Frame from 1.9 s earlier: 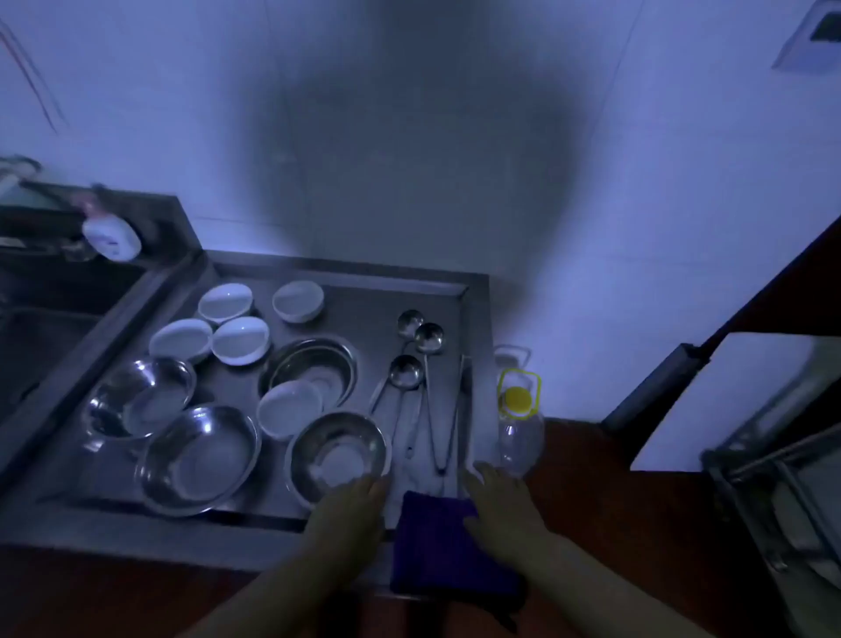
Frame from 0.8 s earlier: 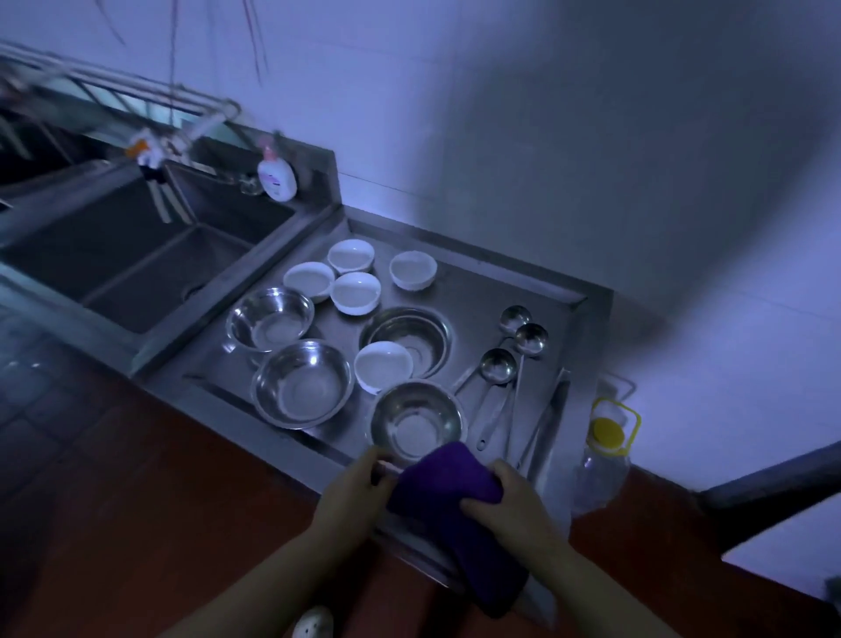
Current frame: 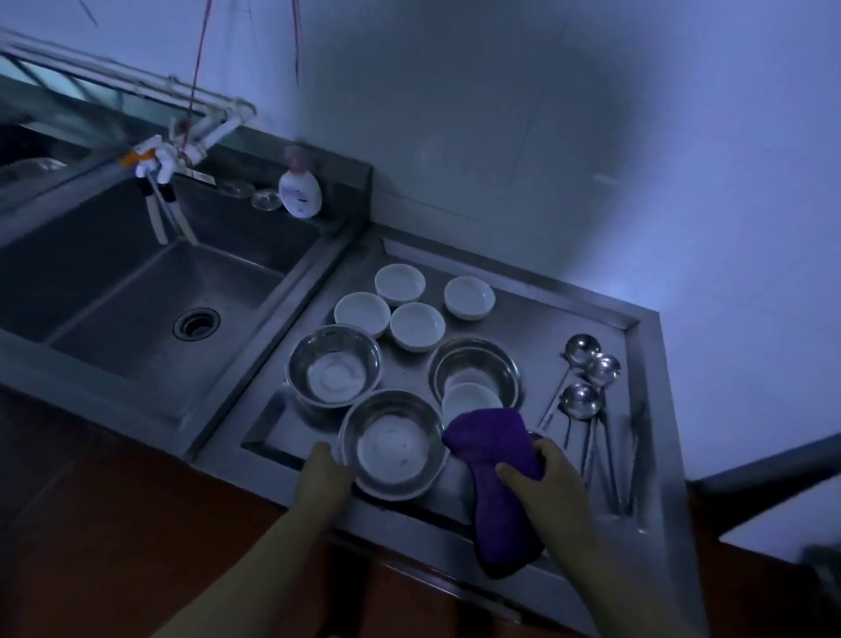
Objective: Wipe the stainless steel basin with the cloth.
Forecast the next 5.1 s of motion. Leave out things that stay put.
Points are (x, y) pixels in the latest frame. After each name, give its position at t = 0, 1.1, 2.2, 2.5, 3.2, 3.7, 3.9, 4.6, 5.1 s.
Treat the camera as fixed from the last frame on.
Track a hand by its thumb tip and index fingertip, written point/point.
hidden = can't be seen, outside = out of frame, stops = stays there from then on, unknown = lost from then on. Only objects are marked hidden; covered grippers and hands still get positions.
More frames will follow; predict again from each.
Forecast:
purple cloth: (497, 476) (395, 334) (257, 231) (248, 219) (313, 188) (274, 203) (266, 169) (251, 144) (247, 150)
stainless steel basin: (393, 443) (391, 309) (284, 201) (255, 203) (287, 192) (269, 202) (275, 152) (276, 133) (253, 139)
left hand: (355, 460)/(338, 459) (350, 321)/(350, 307) (202, 196)/(218, 182) (181, 175)/(185, 164) (207, 170)/(223, 157) (191, 171)/(206, 161) (206, 157)/(197, 116) (204, 158)/(200, 125) (162, 106)/(163, 88)
right hand: (495, 465)/(513, 455) (408, 366)/(416, 344) (216, 254)/(216, 216) (239, 236)/(232, 228) (298, 216)/(288, 205) (258, 235)/(246, 228) (237, 190)/(235, 188) (207, 166)/(214, 166) (225, 174)/(223, 174)

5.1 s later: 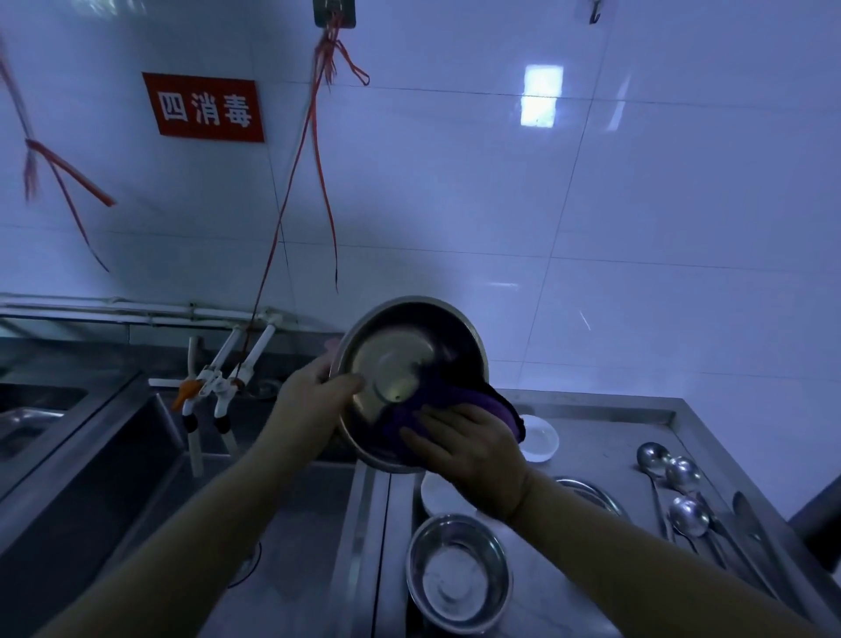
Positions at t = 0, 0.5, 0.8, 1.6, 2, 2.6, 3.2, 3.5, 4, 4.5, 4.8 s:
purple cloth: (444, 405) (422, 408) (449, 386) (434, 370) (414, 448) (456, 418) (442, 382) (418, 374) (431, 390) (437, 342) (405, 368)
stainless steel basin: (410, 381) (399, 386) (412, 399) (397, 424) (398, 403) (391, 399) (402, 428) (401, 402) (383, 394) (382, 374) (383, 372)
left hand: (362, 388)/(368, 375) (345, 392)/(363, 370) (358, 403)/(385, 372) (332, 412)/(361, 387) (349, 401)/(366, 369) (382, 472)/(386, 455) (354, 390)/(383, 402) (343, 365)/(387, 382) (327, 349)/(355, 362) (313, 358)/(350, 367) (320, 353)/(359, 362)
right hand: (422, 431)/(409, 428) (429, 454)/(401, 429) (412, 421)/(385, 378) (411, 432)/(395, 387) (379, 506)/(374, 463) (437, 453)/(425, 445) (421, 397)/(430, 359) (365, 426)/(358, 400) (446, 346)/(434, 315) (426, 354)/(422, 314) (372, 419)/(350, 378)

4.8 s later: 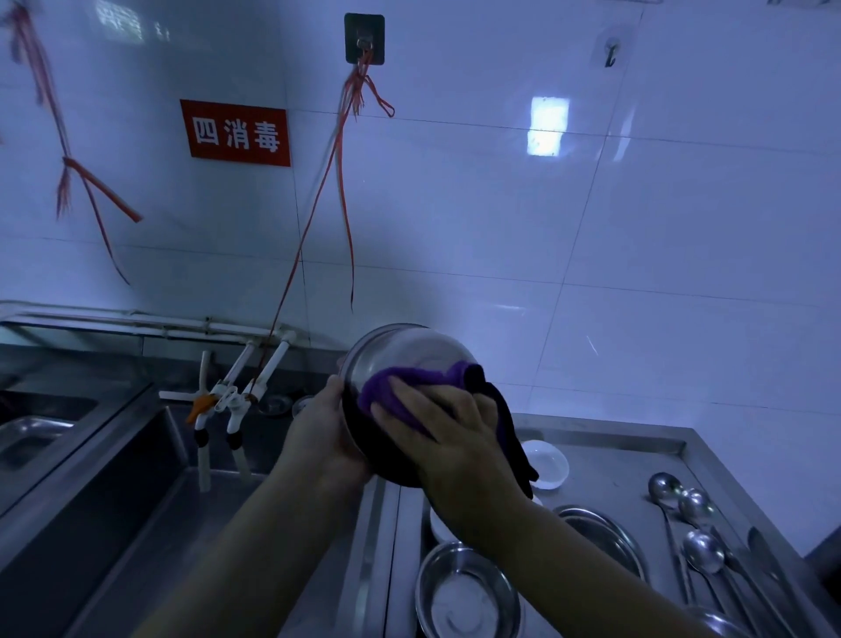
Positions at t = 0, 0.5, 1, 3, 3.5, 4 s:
purple cloth: (434, 392) (441, 376) (468, 412) (528, 494) (517, 548) (518, 563)
stainless steel basin: (409, 395) (416, 394) (412, 388) (398, 428) (394, 446) (391, 461)
left hand: (349, 374)/(386, 384) (376, 385)/(416, 381) (369, 381)/(409, 387) (374, 425)/(383, 423) unknown
right hand: (401, 441)/(381, 401) (406, 411)/(393, 376) (433, 449)/(421, 440) (536, 439)/(520, 425) (534, 494)/(522, 479) (540, 517)/(526, 496)

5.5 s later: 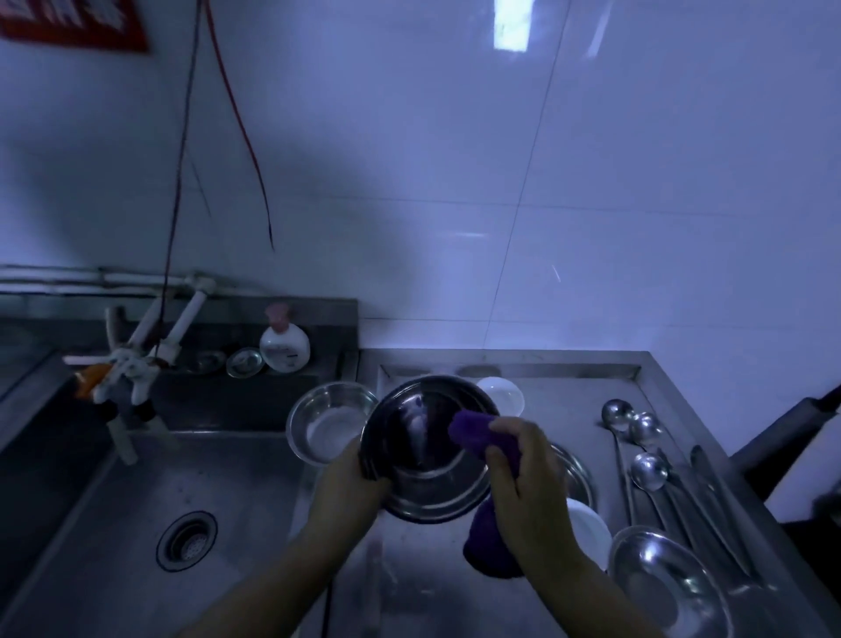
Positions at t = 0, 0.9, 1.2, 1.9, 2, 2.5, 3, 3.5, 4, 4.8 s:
purple cloth: (490, 487) (480, 393) (467, 421) (455, 406) (449, 394) (458, 377) (432, 391) (450, 370) (452, 390) (456, 371)
stainless steel basin: (431, 447) (439, 390) (444, 370) (437, 359) (430, 368) (428, 338) (428, 336) (414, 354) (401, 375) (432, 329)
left hand: (398, 475)/(404, 445) (386, 403)/(409, 348) (387, 383)/(414, 336) (369, 394)/(399, 368) (357, 384)/(389, 377) (386, 407)/(376, 352) (369, 384)/(380, 332) (350, 326)/(397, 281) (342, 355)/(374, 337) (388, 383)/(385, 320)
right hand: (492, 443)/(488, 434) (460, 441)/(436, 429) (417, 449)/(390, 416) (413, 428)/(381, 400) (416, 428)/(389, 412) (411, 409)/(397, 393) (377, 438)/(362, 378) (420, 398)/(394, 389) (425, 423)/(400, 418) (421, 399)/(397, 384)

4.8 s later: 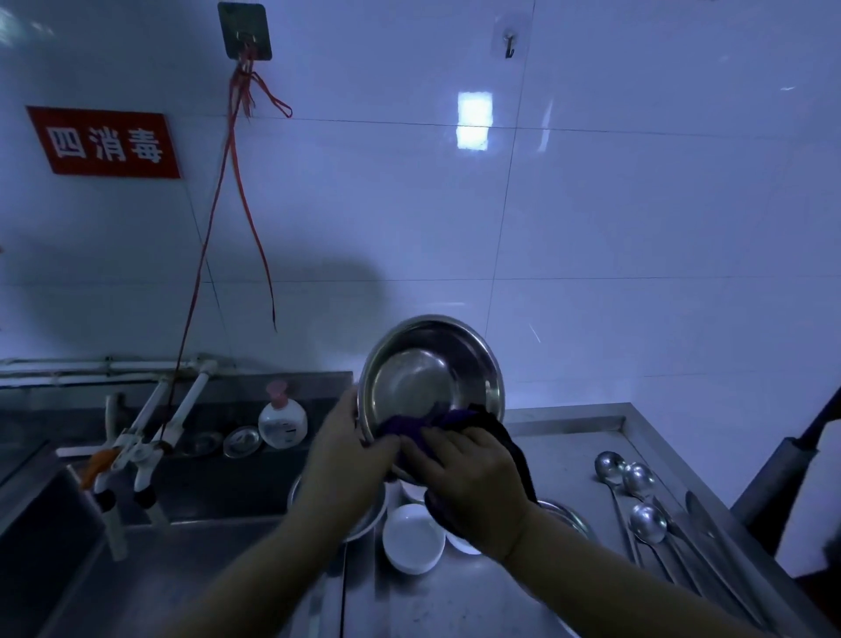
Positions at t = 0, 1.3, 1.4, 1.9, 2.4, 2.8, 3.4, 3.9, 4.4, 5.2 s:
purple cloth: (453, 428) (466, 412) (470, 405) (444, 443) (501, 422) (452, 445) (467, 462) (488, 450) (481, 402) (470, 450)
stainless steel basin: (430, 392) (413, 431) (415, 433) (419, 441) (435, 454) (417, 439) (413, 442) (415, 461) (443, 445) (419, 409)
left hand: (396, 442)/(391, 387) (358, 435)/(397, 398) (362, 438)/(400, 397) (360, 435)/(402, 398) (377, 438)/(409, 401) (361, 426)/(390, 394) (372, 420)/(364, 392) (369, 454)/(377, 465) (384, 399)/(416, 417) (351, 383)/(386, 386)
right hand: (426, 454)/(403, 444) (451, 463)/(426, 444) (442, 454)/(425, 429) (422, 504)/(392, 485) (425, 446)/(422, 440) (444, 526)/(413, 475) (450, 483)/(439, 490) (493, 424)/(478, 398) (446, 435)/(434, 392) (492, 391)/(497, 339)

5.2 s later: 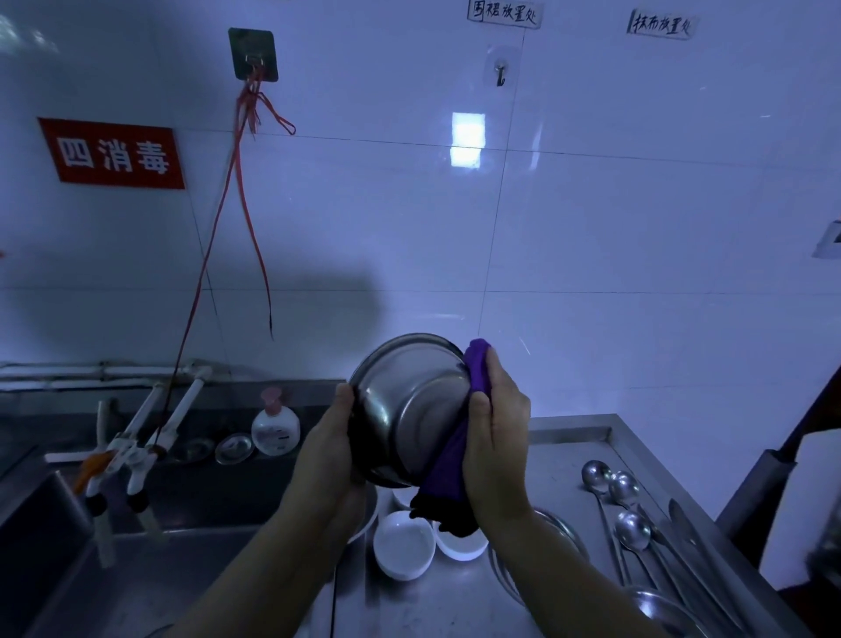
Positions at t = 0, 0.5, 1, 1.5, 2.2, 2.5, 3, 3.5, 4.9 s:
purple cloth: (460, 447) (450, 401) (463, 431) (478, 428) (455, 416) (461, 383) (469, 424) (462, 418) (413, 449)
stainless steel basin: (413, 409) (404, 398) (413, 424) (410, 420) (415, 392) (415, 394) (406, 383) (415, 391) (346, 457)
left hand: (349, 385)/(382, 388) (334, 377)/(378, 382) (344, 388)/(371, 397) (341, 371)/(369, 383) (361, 392)/(403, 385) (375, 392)/(413, 388) (354, 370)/(384, 372) (360, 400)/(389, 392) (337, 400)/(338, 429)
right hand: (482, 393)/(486, 344) (419, 428)/(401, 400) (444, 352)/(402, 338) (466, 363)/(432, 334) (471, 404)/(451, 370) (410, 414)/(389, 388) (440, 437)/(447, 415) (434, 438)/(427, 430) (411, 395)/(371, 379)

